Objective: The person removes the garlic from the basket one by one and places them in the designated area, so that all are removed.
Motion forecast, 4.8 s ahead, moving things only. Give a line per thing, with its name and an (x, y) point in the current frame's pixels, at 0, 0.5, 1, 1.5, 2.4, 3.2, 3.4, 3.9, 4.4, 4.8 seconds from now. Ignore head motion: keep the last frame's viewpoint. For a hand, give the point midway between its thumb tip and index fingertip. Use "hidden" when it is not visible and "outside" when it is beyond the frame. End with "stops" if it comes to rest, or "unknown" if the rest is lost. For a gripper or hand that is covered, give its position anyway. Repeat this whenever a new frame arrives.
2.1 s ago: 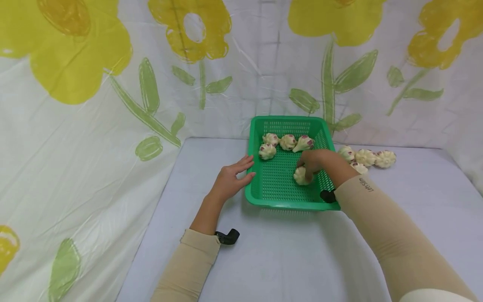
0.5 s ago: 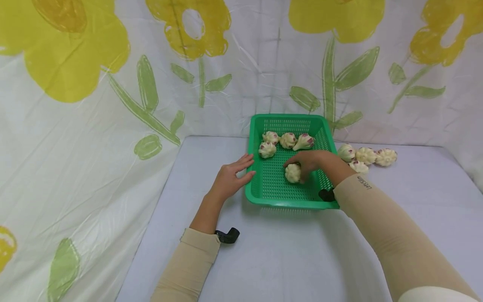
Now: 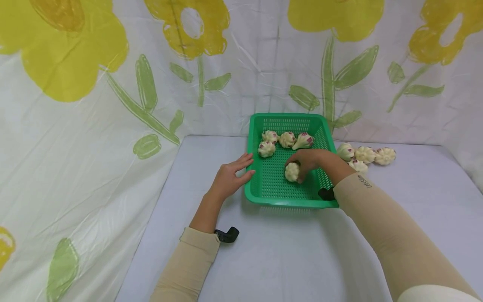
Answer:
white garlic bulb: (292, 172) (291, 170) (290, 167) (289, 158) (312, 136) (371, 140) (381, 146) (388, 159) (385, 166) (383, 169)
right hand: (288, 173) (287, 171) (285, 168) (285, 160) (304, 138) (364, 137) (374, 142) (381, 157) (380, 163) (376, 166)

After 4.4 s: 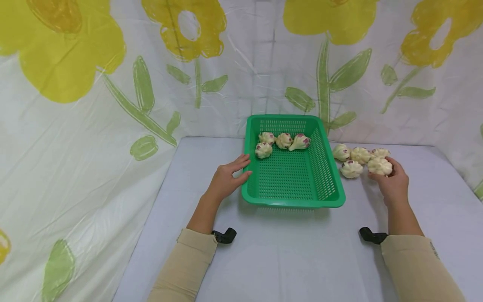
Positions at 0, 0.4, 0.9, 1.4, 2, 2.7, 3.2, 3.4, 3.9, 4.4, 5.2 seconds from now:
white garlic bulb: (380, 166) (377, 169) (374, 169) (370, 170) (367, 169) stops
right hand: (374, 164) (371, 167) (367, 166) (367, 169) (364, 168) (362, 169) stops

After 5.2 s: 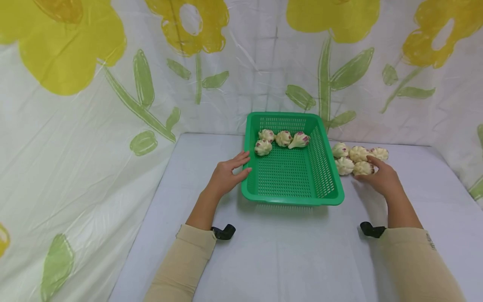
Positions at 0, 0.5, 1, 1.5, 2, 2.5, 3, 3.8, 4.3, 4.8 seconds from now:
right hand: (359, 165) (353, 159) (329, 139) (293, 135) (271, 128) (263, 121) (259, 137) (257, 142) (257, 147) (256, 150)

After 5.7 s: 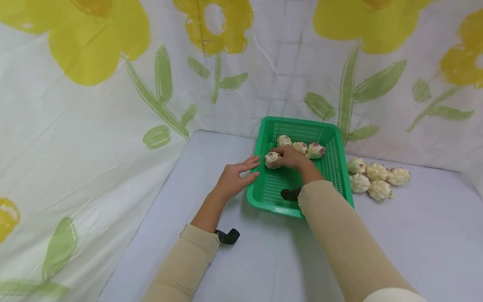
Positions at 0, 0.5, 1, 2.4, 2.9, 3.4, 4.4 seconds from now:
purple-streaked garlic bulb: (272, 159) (273, 160) (273, 160) (277, 137) (279, 135) (287, 138) (321, 133)
right hand: (266, 157) (266, 158) (266, 158) (270, 133) (273, 132) (279, 135) (313, 130)

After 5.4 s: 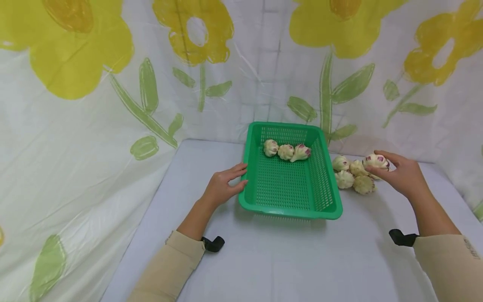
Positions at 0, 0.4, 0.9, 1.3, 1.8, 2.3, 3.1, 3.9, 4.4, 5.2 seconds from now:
purple-streaked garlic bulb: (376, 163) (386, 171) (393, 182) (390, 187) (390, 193) (387, 192) (385, 189) stops
right hand: (369, 159) (382, 171) (390, 178) (389, 182) (385, 184) (383, 186) (383, 185) (383, 183) (388, 181) (358, 153)

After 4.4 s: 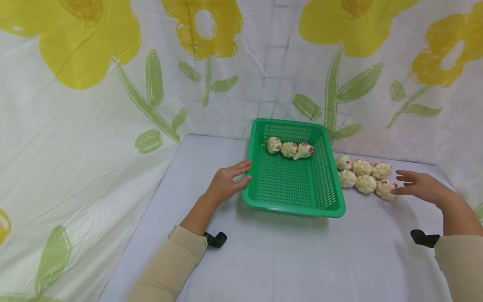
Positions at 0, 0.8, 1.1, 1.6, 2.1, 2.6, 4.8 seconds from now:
purple-streaked garlic bulb with long stem: (304, 150) (304, 150) (304, 150) (304, 150) (304, 150) (302, 152) (293, 155)
right hand: (390, 181) (362, 153) (344, 141) (304, 131) (291, 133) (293, 142) (290, 156)

